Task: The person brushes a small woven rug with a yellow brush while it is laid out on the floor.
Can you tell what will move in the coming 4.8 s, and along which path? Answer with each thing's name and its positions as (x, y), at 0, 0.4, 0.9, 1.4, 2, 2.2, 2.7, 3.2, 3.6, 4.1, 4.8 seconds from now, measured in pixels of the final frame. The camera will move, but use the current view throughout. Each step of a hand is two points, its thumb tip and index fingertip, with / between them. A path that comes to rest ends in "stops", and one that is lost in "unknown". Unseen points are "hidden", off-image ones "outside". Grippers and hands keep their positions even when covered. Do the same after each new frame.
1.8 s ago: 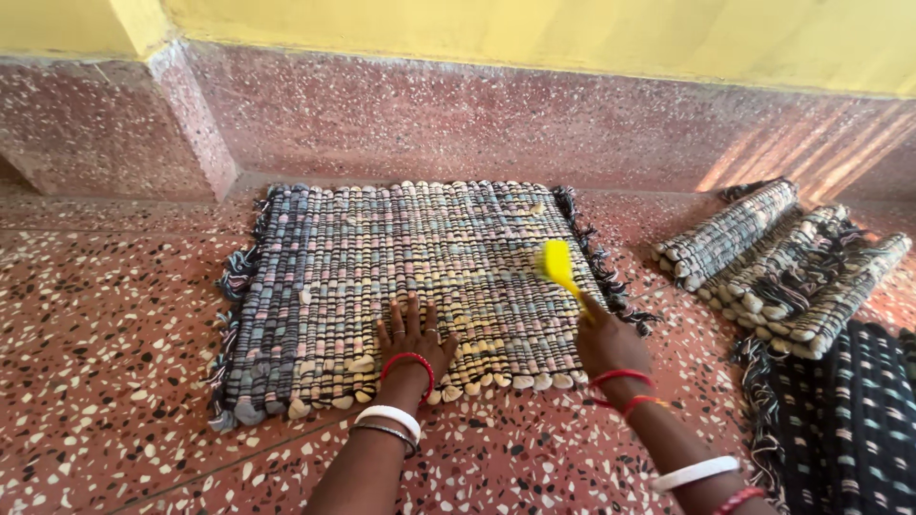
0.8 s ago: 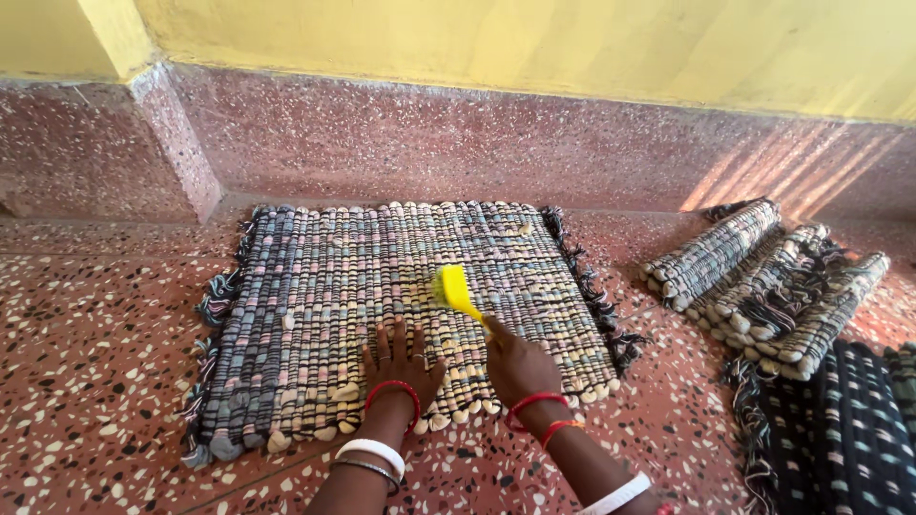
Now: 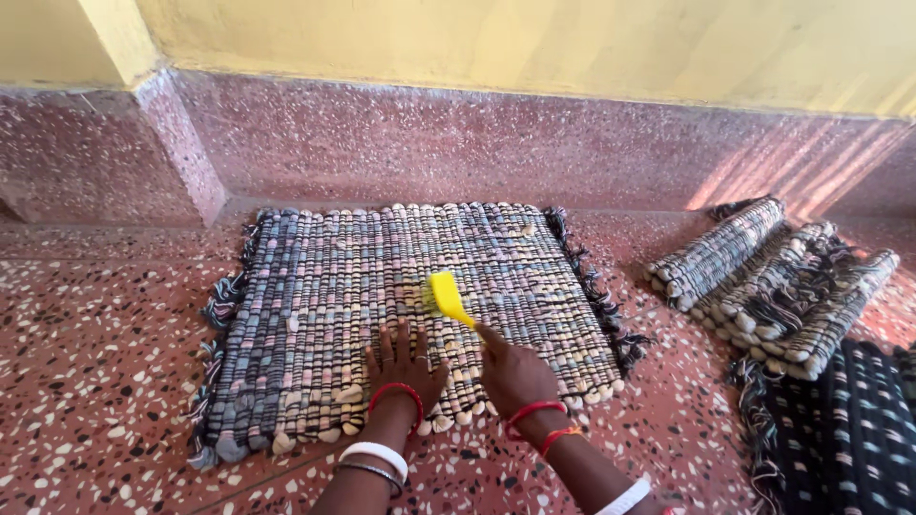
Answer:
yellow scrub brush: (462, 318) (586, 304) (526, 297) (478, 295) (574, 303) (497, 309) (585, 308) (583, 314) (502, 321) (517, 315) (493, 322)
multicolored woven rug: (409, 312) (409, 312) (409, 312) (431, 314) (497, 326) (495, 324) (495, 324) (495, 324) (511, 335) stops
left hand: (446, 363)/(419, 326) (447, 363)/(420, 327) (448, 365)/(419, 325) (473, 383)/(446, 333) (504, 386)/(490, 338) (475, 376)/(450, 331) (469, 373)/(445, 327) (477, 376)/(446, 330) (499, 399)/(463, 342) (476, 390)/(436, 329) (473, 401)/(426, 330)
right hand: (487, 351)/(480, 328) (606, 325)/(598, 306) (562, 326)/(551, 305) (505, 327)/(501, 303) (595, 329)/(589, 307) (522, 340)/(517, 320) (602, 336)/(602, 318) (610, 341)/(608, 322) (525, 354)/(521, 332) (537, 348)/(535, 330) (516, 352)/(513, 333)

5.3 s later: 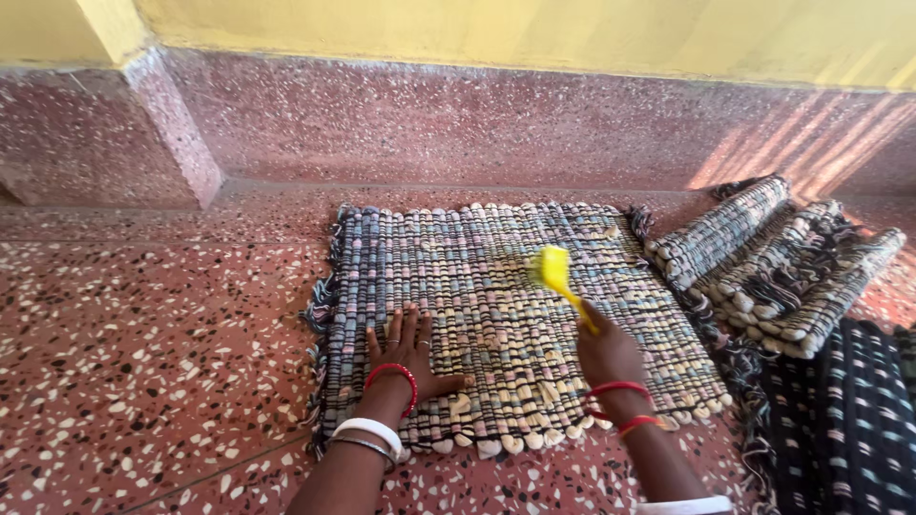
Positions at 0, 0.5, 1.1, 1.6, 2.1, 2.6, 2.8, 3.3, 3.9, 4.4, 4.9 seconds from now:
yellow scrub brush: (571, 296) (579, 301) (542, 302) (481, 304) (558, 298) (607, 317) (611, 325) (616, 334) (618, 340) (582, 345) (591, 319)
multicolored woven rug: (502, 315) (502, 315) (502, 315) (502, 315) (502, 315) (502, 315) (502, 315) (502, 315) (506, 314) (497, 300) (500, 336)
left hand: (470, 382)/(424, 312) (471, 385)/(422, 315) (467, 394)/(425, 314) (466, 391)/(427, 313) (470, 382)/(423, 312) (513, 396)/(494, 354) (520, 444)/(513, 380) (509, 460)/(523, 375) (515, 387)/(505, 361) (491, 366)/(483, 345) (471, 336)/(475, 333)
right hand: (581, 320)/(583, 302) (601, 327)/(598, 309) (571, 333)/(563, 313) (505, 338)/(506, 317) (570, 320)/(573, 305) (631, 357)/(643, 316) (649, 379)/(649, 347) (656, 398)/(660, 363) (651, 404)/(653, 365) (628, 399)/(627, 370) (631, 350)/(637, 343)

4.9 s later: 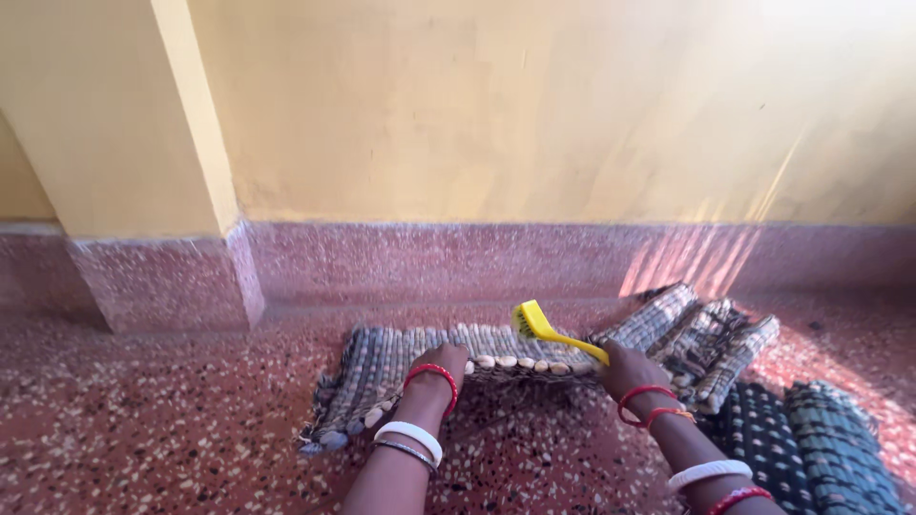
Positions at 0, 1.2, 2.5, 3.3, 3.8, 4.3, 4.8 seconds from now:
yellow scrub brush: (563, 339) (570, 293) (575, 293) (510, 311) (456, 311) (478, 300) (534, 308)
multicolored woven rug: (479, 360) (466, 363) (500, 381) (527, 378) stops
left hand: (453, 363)/(457, 360) (433, 370)/(443, 349) (472, 395)/(458, 359) (443, 373)/(421, 337) (442, 391)/(419, 352) (432, 384)/(419, 355) (429, 382)/(414, 347)
right hand: (600, 366)/(606, 359) (584, 326)/(596, 316) (613, 332)/(617, 320) (536, 334)/(548, 323) (483, 338)/(479, 314) (496, 322)/(495, 300) (557, 329)/(553, 311)

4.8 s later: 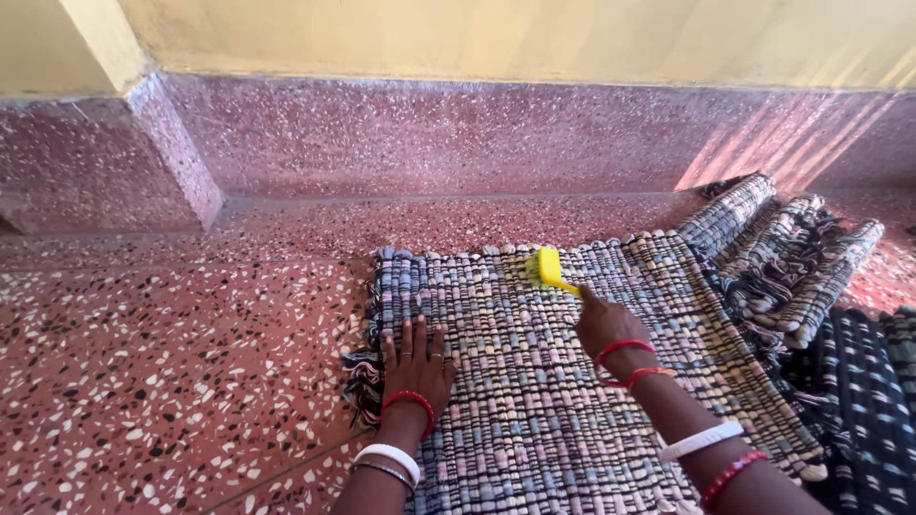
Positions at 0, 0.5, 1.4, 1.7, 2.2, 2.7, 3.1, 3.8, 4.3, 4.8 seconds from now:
yellow scrub brush: (564, 286) (493, 292) (553, 284) (470, 284) (570, 284) (473, 295) (563, 280) (576, 288) (556, 291) (511, 287)
multicolored woven rug: (561, 366) (561, 366) (561, 366) (561, 366) (561, 366) (561, 366) (561, 366) (561, 366) (561, 366) (535, 373)
right hand: (590, 309)/(583, 289) (524, 329)/(510, 296) (585, 312)/(572, 288) (494, 316)/(491, 293) (603, 308)/(589, 287) (506, 319)/(494, 297) (588, 305)/(579, 285) (593, 315)/(585, 288) (593, 324)/(578, 296) (541, 311)/(530, 287)

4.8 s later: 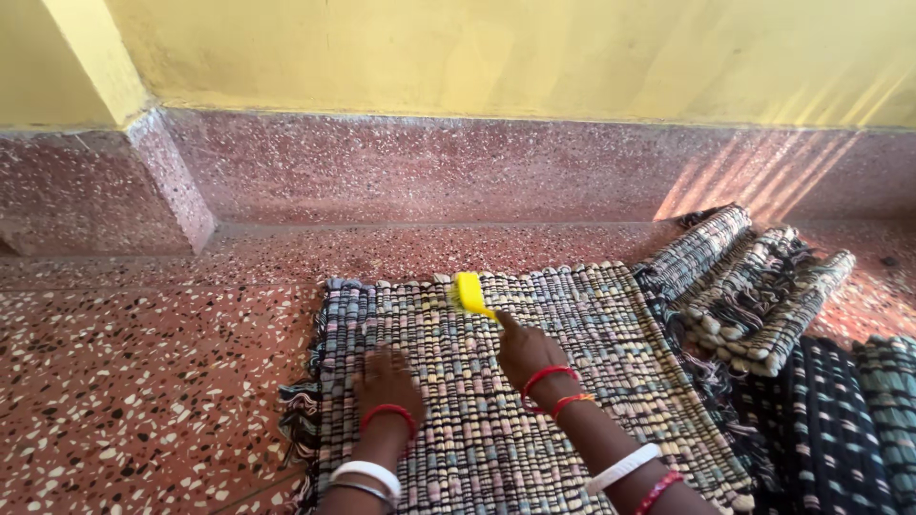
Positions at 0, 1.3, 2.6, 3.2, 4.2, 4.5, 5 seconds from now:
yellow scrub brush: (484, 312) (536, 306) (612, 315) (616, 318) (513, 320) (596, 321) (520, 323)
multicolored woven rug: (504, 398) (453, 390) stops
left hand: (419, 386)/(397, 351) (446, 395)/(421, 355) stops
right hand: (512, 336)/(503, 313) (559, 332)/(556, 313) (633, 335)/(625, 314) (639, 340)/(630, 319) (541, 348)/(537, 326) (626, 348)/(616, 325) (554, 353)/(543, 330)

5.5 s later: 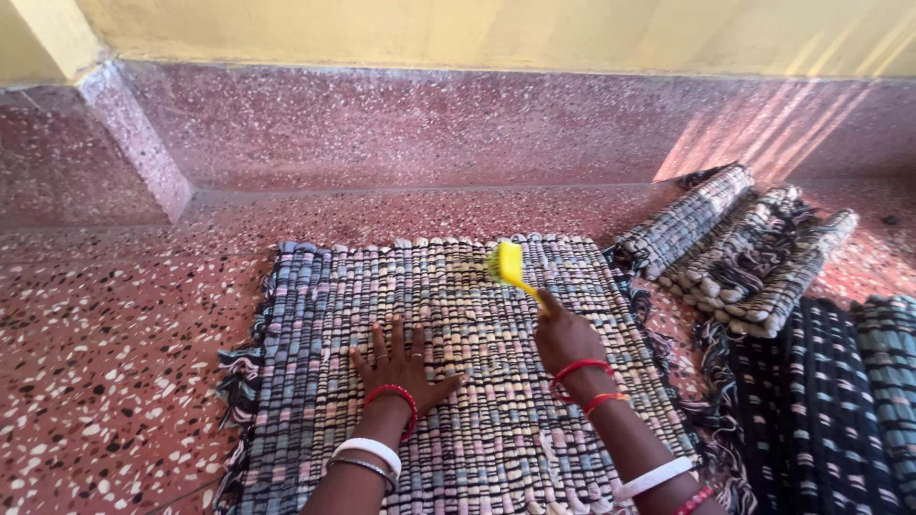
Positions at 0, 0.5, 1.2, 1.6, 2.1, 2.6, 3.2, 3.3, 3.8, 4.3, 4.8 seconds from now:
yellow scrub brush: (525, 288) (616, 290) (592, 286) (534, 292) (515, 295) (557, 281) (569, 280) (514, 285) (571, 286) (508, 297) (445, 309)
multicolored woven rug: (447, 363) (447, 363) (447, 363) (447, 363) (447, 363) (446, 332) stops
left hand: (462, 381)/(416, 327) (461, 382)/(415, 328) (460, 380)/(415, 327) (458, 381)/(414, 328) (465, 391)/(416, 329) (471, 348)/(420, 302) (407, 356)/(382, 327) (408, 357)/(383, 326) (429, 370)/(384, 319) (413, 376)/(386, 326) (411, 376)/(385, 329)
right hand: (547, 315)/(543, 294) (635, 310)/(629, 289) (606, 310)/(604, 286) (568, 326)/(559, 300) (542, 322)/(538, 301) (577, 305)/(576, 287) (592, 305)/(587, 286) (541, 314)/(533, 292) (595, 309)/(589, 288) (544, 328)/(533, 299) (477, 335)/(469, 313)

